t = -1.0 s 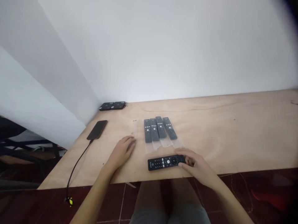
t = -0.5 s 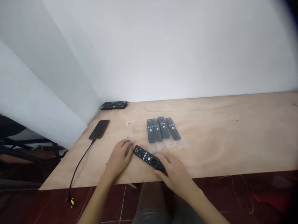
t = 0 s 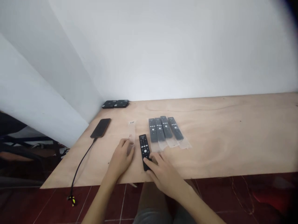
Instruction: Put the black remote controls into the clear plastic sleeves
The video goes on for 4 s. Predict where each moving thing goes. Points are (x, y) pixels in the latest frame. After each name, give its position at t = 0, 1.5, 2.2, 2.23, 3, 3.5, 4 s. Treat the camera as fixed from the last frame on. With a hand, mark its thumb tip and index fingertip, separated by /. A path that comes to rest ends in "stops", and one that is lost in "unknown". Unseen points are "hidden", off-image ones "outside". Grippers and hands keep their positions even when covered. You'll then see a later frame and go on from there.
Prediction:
black remote control: (145, 151) (146, 131) stops
black remote control: (153, 130) (163, 152) (168, 163) (167, 163) (159, 158) (161, 159) (161, 159)
clear plastic sleeve: (154, 135) (165, 154) (172, 164) (171, 164) (166, 157) stops
left hand: (134, 146)/(135, 145) (139, 152)/(142, 142) (153, 156)/(157, 149) (157, 161)/(160, 152) (154, 163)/(157, 152) stops
right hand: (150, 171)/(143, 160) (170, 165)/(165, 159) (179, 170)/(170, 164) (177, 170)/(169, 163) (187, 153)/(185, 154) (188, 152)/(180, 155) (183, 151)/(184, 165)

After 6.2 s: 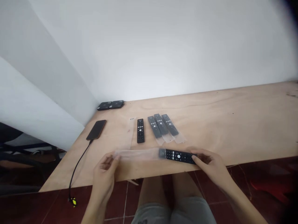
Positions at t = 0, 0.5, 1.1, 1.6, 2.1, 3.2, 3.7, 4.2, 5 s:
black remote control: (178, 156) (165, 155) (162, 151) (156, 147) (149, 137) (147, 128) stops
black remote control: (154, 127) (154, 127) (154, 127) (154, 127) (154, 127) (160, 136) (168, 161) (155, 157) (156, 157)
clear plastic sleeve: (139, 154) (107, 129) (122, 132) (128, 135) (128, 139) (128, 132) stops
clear plastic sleeve: (156, 131) (156, 131) (156, 131) (156, 131) (156, 131) (162, 139) (170, 161) (160, 156) (159, 157)
left hand: (120, 155)/(118, 155) (111, 105)/(110, 101) (128, 117)/(124, 114) (127, 123)/(126, 120) (137, 126)/(137, 119) (147, 140)/(150, 131) (162, 167)/(166, 155) (151, 160)/(151, 152) (150, 162)/(151, 153)
right hand: (192, 156)/(190, 153) (177, 161)/(171, 154) (173, 161)/(168, 155) (164, 157)/(157, 150) (152, 147)/(150, 139) (164, 149)/(161, 151) (175, 167)/(171, 164) (178, 155)/(178, 156) (168, 155)/(169, 157)

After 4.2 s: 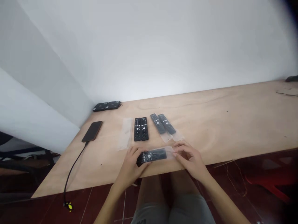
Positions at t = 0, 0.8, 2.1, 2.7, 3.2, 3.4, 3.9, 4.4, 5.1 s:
black remote control: (152, 156) (153, 157) (157, 137) (152, 127) stops
clear plastic sleeve: (157, 155) (156, 156) (135, 160) (138, 163) (146, 161) (148, 161) (157, 157) (124, 135) (124, 140)
left hand: (148, 160)/(148, 152) (147, 162)/(148, 153) (124, 166)/(125, 158) (134, 166)/(134, 158) (129, 159)/(128, 157) (132, 157)/(129, 151) (129, 146)/(125, 139) (124, 131)/(117, 124) (133, 125)/(131, 121)
right hand: (174, 153)/(174, 154) (165, 154)/(166, 156) (163, 151)/(158, 150) (148, 163)/(145, 165) (169, 161)/(167, 159) (170, 156)/(167, 152) (160, 153)/(160, 158) (158, 148)/(157, 154) (159, 149)/(161, 156)

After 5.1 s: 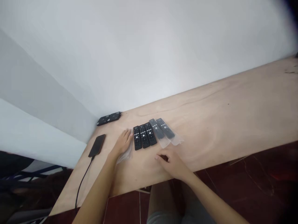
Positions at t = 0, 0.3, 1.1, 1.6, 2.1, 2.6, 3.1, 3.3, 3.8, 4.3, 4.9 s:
black remote control: (156, 129) (156, 129) (156, 130) (178, 164) (155, 171) (151, 166) (151, 166) (149, 167) (149, 166) (149, 167) (151, 169)
clear plastic sleeve: (159, 133) (159, 133) (157, 132) (183, 165) (160, 170) (158, 163) (157, 164) (157, 164) (155, 163) (154, 165) (155, 168)
left hand: (132, 134)/(131, 130) (130, 138)/(129, 131) (140, 161)/(143, 154) (146, 168)/(148, 160) (153, 179)/(151, 168) (150, 173)/(146, 165) (150, 172)/(146, 164) (149, 172)/(146, 164) (148, 172)/(145, 164) (148, 173)/(145, 165) (151, 175)/(150, 165)
right hand: (157, 156)/(159, 163) (157, 156)/(160, 164) (160, 140)/(157, 135) (194, 172)/(188, 167) (170, 172)/(166, 169) (172, 159)/(175, 160) (172, 156)/(174, 159) (171, 156)/(170, 161) (166, 155)/(168, 166) (160, 163)/(162, 162) (160, 164)/(162, 164)

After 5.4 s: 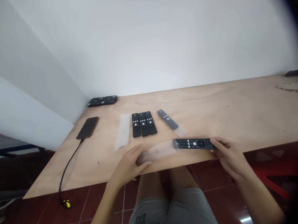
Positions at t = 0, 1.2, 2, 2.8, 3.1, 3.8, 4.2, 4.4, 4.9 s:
black remote control: (194, 144) (165, 128) (158, 121) stops
clear plastic sleeve: (158, 151) (157, 142) (154, 143) (154, 153) (152, 152) (156, 155) (141, 146) (115, 127) (120, 133)
left hand: (149, 160)/(149, 153) (145, 145)/(146, 146) (143, 142)/(145, 144) (143, 156)/(143, 157) (134, 153)/(132, 149) (130, 142)/(126, 132) (134, 142)/(129, 136) (114, 126)/(109, 121) (126, 119)/(124, 114)
right hand: (210, 139)/(208, 139) (177, 142)/(168, 138) (162, 136)/(158, 130) (164, 145)/(162, 138) (170, 145)/(168, 143) (158, 153)/(157, 155) (145, 144)/(143, 145) (148, 143)/(145, 146) (147, 145)/(149, 153)

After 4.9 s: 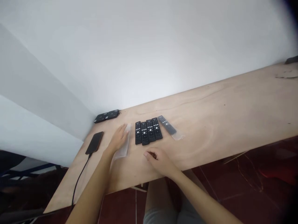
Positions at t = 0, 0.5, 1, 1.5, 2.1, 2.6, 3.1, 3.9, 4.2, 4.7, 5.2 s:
black remote control: (167, 125) (167, 125) (171, 128) (165, 156) (149, 157) (149, 157) (150, 157) (194, 137) (186, 127) (162, 127) (163, 127)
clear plastic sleeve: (123, 144) (125, 136) (124, 141) stops
clear plastic sleeve: (170, 128) (170, 128) (174, 130) (169, 156) (156, 155) (155, 154) (154, 155) (156, 155) (157, 156) (158, 158) (154, 160)
left hand: (127, 131)/(126, 126) (131, 141)/(131, 133) (147, 154)/(150, 147) (158, 167)/(158, 151) (145, 162)/(146, 151) (145, 162)/(146, 152) (145, 163)/(147, 152) (148, 163)/(149, 153) (144, 160)/(148, 155) (145, 162)/(148, 155) (138, 156)/(141, 154)
right hand: (146, 154)/(148, 161) (145, 154)/(146, 161) (180, 136)/(176, 131) (182, 162)/(177, 160) (174, 149)/(172, 150) (170, 144)/(167, 147) (162, 150)/(164, 154) (205, 132)/(206, 132) (195, 130)/(196, 126) (169, 132)/(167, 130) (169, 153)/(167, 154)

